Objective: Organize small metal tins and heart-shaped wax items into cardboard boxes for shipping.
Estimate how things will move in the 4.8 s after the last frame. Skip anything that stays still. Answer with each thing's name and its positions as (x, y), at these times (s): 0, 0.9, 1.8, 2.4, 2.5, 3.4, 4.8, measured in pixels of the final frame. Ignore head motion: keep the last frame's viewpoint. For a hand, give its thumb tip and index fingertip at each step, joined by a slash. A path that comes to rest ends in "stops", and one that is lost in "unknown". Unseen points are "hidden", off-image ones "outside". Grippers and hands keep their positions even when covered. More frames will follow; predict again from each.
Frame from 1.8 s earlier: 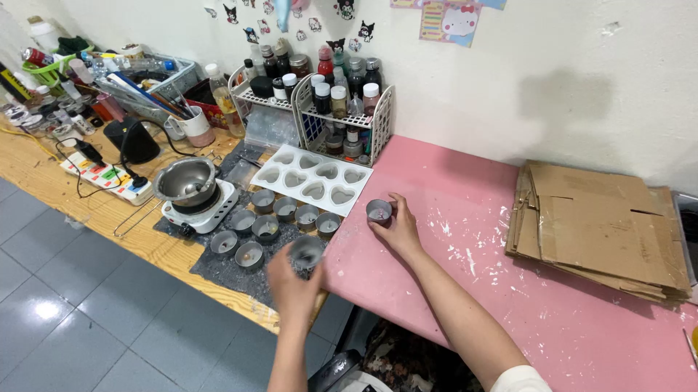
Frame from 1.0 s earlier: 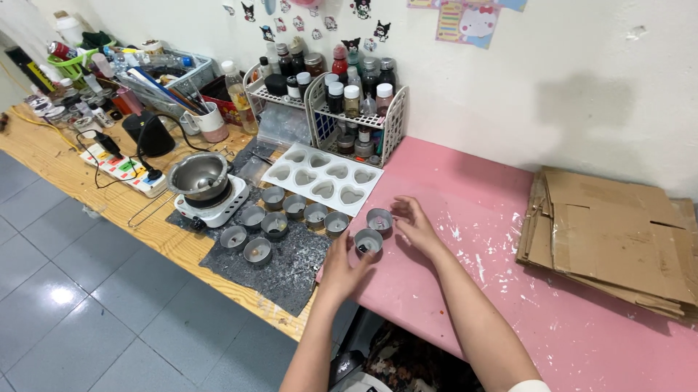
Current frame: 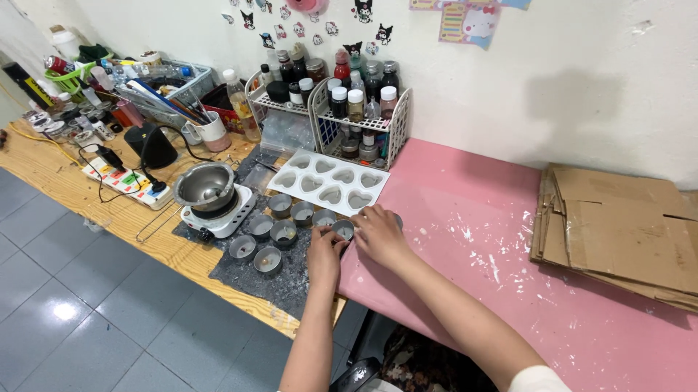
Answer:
small round metal tin: (342, 231) (417, 257) (404, 251) (404, 251) (404, 251) (408, 255) (400, 259)
small round metal tin: (324, 219) (324, 219) (322, 219) (318, 206) (316, 199) (411, 232) (409, 237)
left hand: (344, 242)/(339, 240) (438, 305)/(407, 265) (317, 218)/(310, 225) (312, 212)/(312, 222) (311, 209)/(310, 219) (408, 272)/(407, 244) (255, 265)/(259, 270)
right hand: (357, 235)/(354, 219) (413, 273)/(424, 241) (332, 222)/(338, 218) (328, 208)/(332, 209) (329, 204)/(332, 199) (424, 231)/(417, 231) (279, 259)/(283, 258)

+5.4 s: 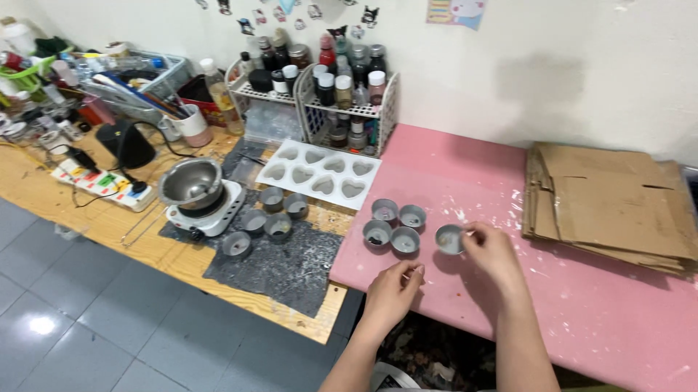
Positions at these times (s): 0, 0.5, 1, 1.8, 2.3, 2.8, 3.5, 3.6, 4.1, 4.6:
small round metal tin: (449, 238) (434, 251) (434, 251) (434, 251) (427, 249) stops
small round metal tin: (278, 226) (278, 226) (276, 227) (438, 191) (431, 225) stops
small round metal tin: (296, 206) (296, 206) (296, 206) (296, 206) (296, 206) (296, 206) (309, 204) (347, 203) (462, 250) (455, 252)
left hand: (421, 270)/(420, 268) (397, 268)/(394, 267) (280, 251)/(261, 237) (389, 255)/(388, 233) (427, 269)/(425, 257) (302, 228)/(285, 216) (293, 218)/(291, 205) (331, 228)/(335, 225) (459, 284)/(451, 259) (365, 259)/(364, 255)
right hand: (464, 234)/(463, 227) (456, 234)/(458, 228) (285, 226)/(290, 221) (452, 194)/(448, 189) (442, 222)/(442, 220) (310, 213)/(309, 207) (318, 207)/(314, 199) (362, 210)/(354, 197) (476, 253)/(471, 245) (441, 227)/(445, 219)

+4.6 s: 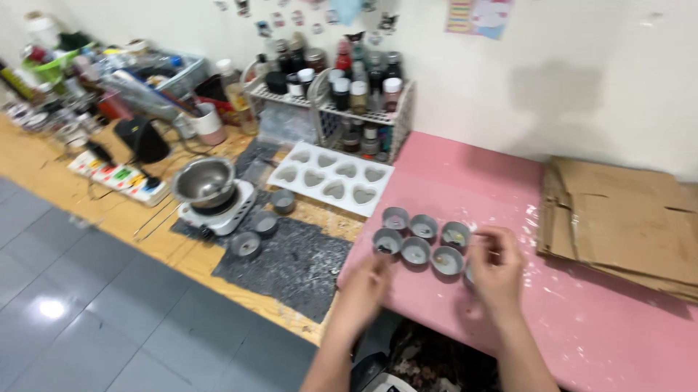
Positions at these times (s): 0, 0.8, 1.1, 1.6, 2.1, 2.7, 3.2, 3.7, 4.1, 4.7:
small round metal tin: (282, 201) (297, 195) (316, 204) (547, 266) (515, 280) (507, 275) (507, 275) (507, 275) (507, 275) (511, 280)
small round metal tin: (265, 224) (272, 215) (279, 212) (480, 221) (485, 236) (486, 238) (477, 234) stops
small round metal tin: (245, 245) (245, 245) (245, 245) (245, 245) (245, 245) (245, 245) (250, 231) (259, 219) (421, 205) (513, 253)
left hand: (388, 269)/(386, 264) (277, 216)/(304, 227) (280, 218)/(296, 225) (461, 216)/(452, 221) (468, 221)/(466, 220) (476, 239)/(481, 216) (269, 233)/(227, 231) (271, 247)/(243, 240) (269, 240)/(250, 232) (518, 298)/(523, 275)
right hand: (471, 241)/(476, 233) (302, 196)/(303, 209) (330, 208)/(331, 221) (566, 273)/(560, 275) (536, 282)/(538, 293) (511, 238)/(518, 217) (302, 235)/(299, 222) (266, 218)/(267, 214) (435, 208)/(433, 191) (528, 253)/(521, 250)

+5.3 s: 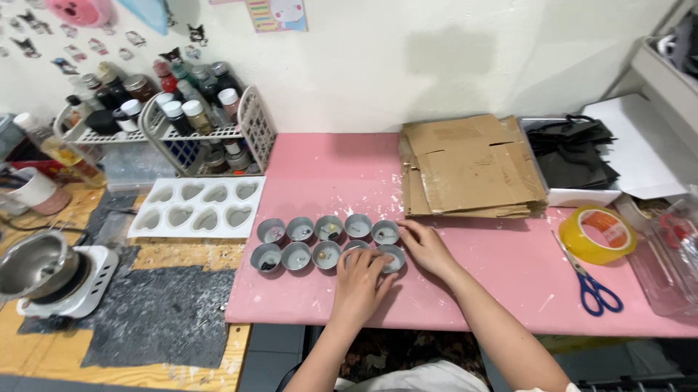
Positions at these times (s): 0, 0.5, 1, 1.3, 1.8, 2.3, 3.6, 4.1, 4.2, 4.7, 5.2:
white silicone heart mold: (197, 207) (199, 209) (195, 208) (217, 180) (323, 128) (325, 171) (323, 185) stops
brown cardboard box: (474, 163) (474, 163) (474, 163) (474, 163) (474, 163) (474, 163) (474, 163) (474, 163) (474, 163) (478, 162) (487, 137)
left hand: (393, 277)/(389, 261) (234, 227)/(241, 243) (192, 197)/(199, 208) (224, 169)/(233, 180) (281, 171)/(300, 172) (269, 179)/(279, 175) (392, 235)/(387, 212) (472, 257)/(460, 236) (479, 260)/(466, 232) (478, 244)/(464, 216) (471, 242)/(461, 206)
right hand: (400, 230)/(397, 222) (403, 230)/(400, 226) (394, 218)/(389, 214) (298, 185)/(282, 191) (353, 116)/(338, 115) (364, 159)/(359, 167) (420, 216)/(418, 207) (457, 221)/(468, 191) (460, 215)/(470, 191) (465, 202)/(475, 186) (468, 177)/(480, 140)

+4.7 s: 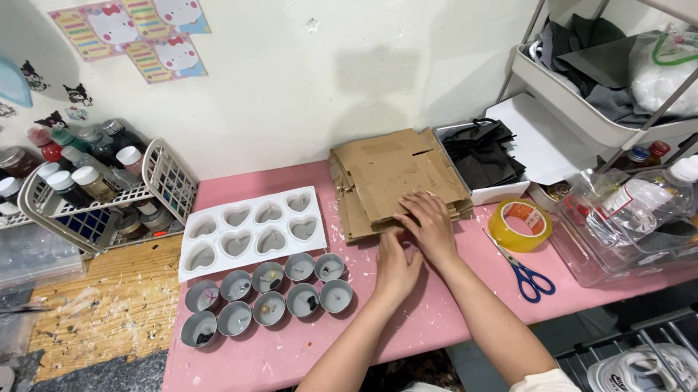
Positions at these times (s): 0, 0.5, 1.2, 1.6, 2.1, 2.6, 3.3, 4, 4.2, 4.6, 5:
brown cardboard box: (404, 174) (403, 150) (464, 157) (479, 227) (452, 261) (458, 274) (441, 283) (429, 284) (432, 286) stops
left hand: (419, 254)/(401, 230) (412, 254)/(396, 221) (404, 227)/(367, 207) (362, 230)/(372, 206) (394, 248)/(383, 201) (424, 309)/(408, 244) (381, 256)/(386, 225) (417, 240)/(396, 231) (414, 237)/(395, 226) (414, 237)/(394, 229) (422, 243)/(389, 220)
right hand: (397, 217)/(403, 201) (394, 194)/(396, 158) (503, 186)/(524, 176) (525, 263)/(549, 243) (455, 304)/(507, 245) (476, 322)/(512, 262) (466, 281)/(519, 268) (450, 303)/(440, 270) (453, 301)/(444, 268) (463, 275)/(459, 248) (444, 280)/(465, 242)

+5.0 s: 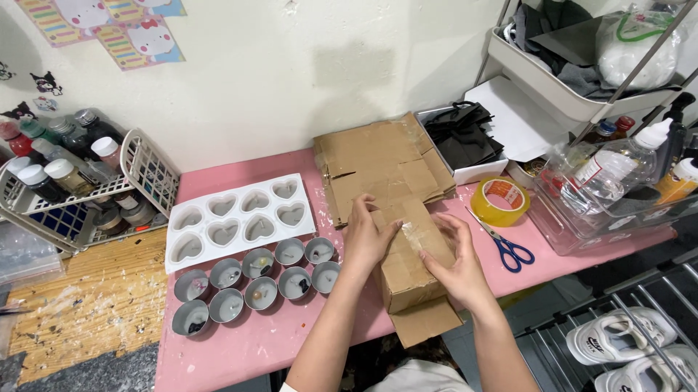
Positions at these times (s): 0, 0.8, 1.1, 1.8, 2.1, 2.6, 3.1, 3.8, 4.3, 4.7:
brown cardboard box: (414, 261) (415, 261) (418, 261) (420, 262) (417, 259) (420, 263) (418, 258) (430, 249) (442, 234) (443, 243)
left hand: (401, 221)/(368, 200) (406, 220)/(390, 206) (401, 215)/(389, 206) (395, 209)/(391, 205) (394, 208)/(391, 205) (395, 213)/(392, 206) (390, 208)/(388, 198) (398, 206)/(391, 190) (361, 191)/(372, 208) (424, 255)/(417, 215)
right hand: (422, 254)/(441, 217) (408, 238)/(419, 196) (403, 231)/(422, 192) (403, 221)/(414, 190) (418, 258)/(424, 205) (402, 221)/(409, 195) (416, 250)/(426, 203) (456, 248)/(459, 218) (423, 312)/(411, 299) (468, 253)/(459, 245)

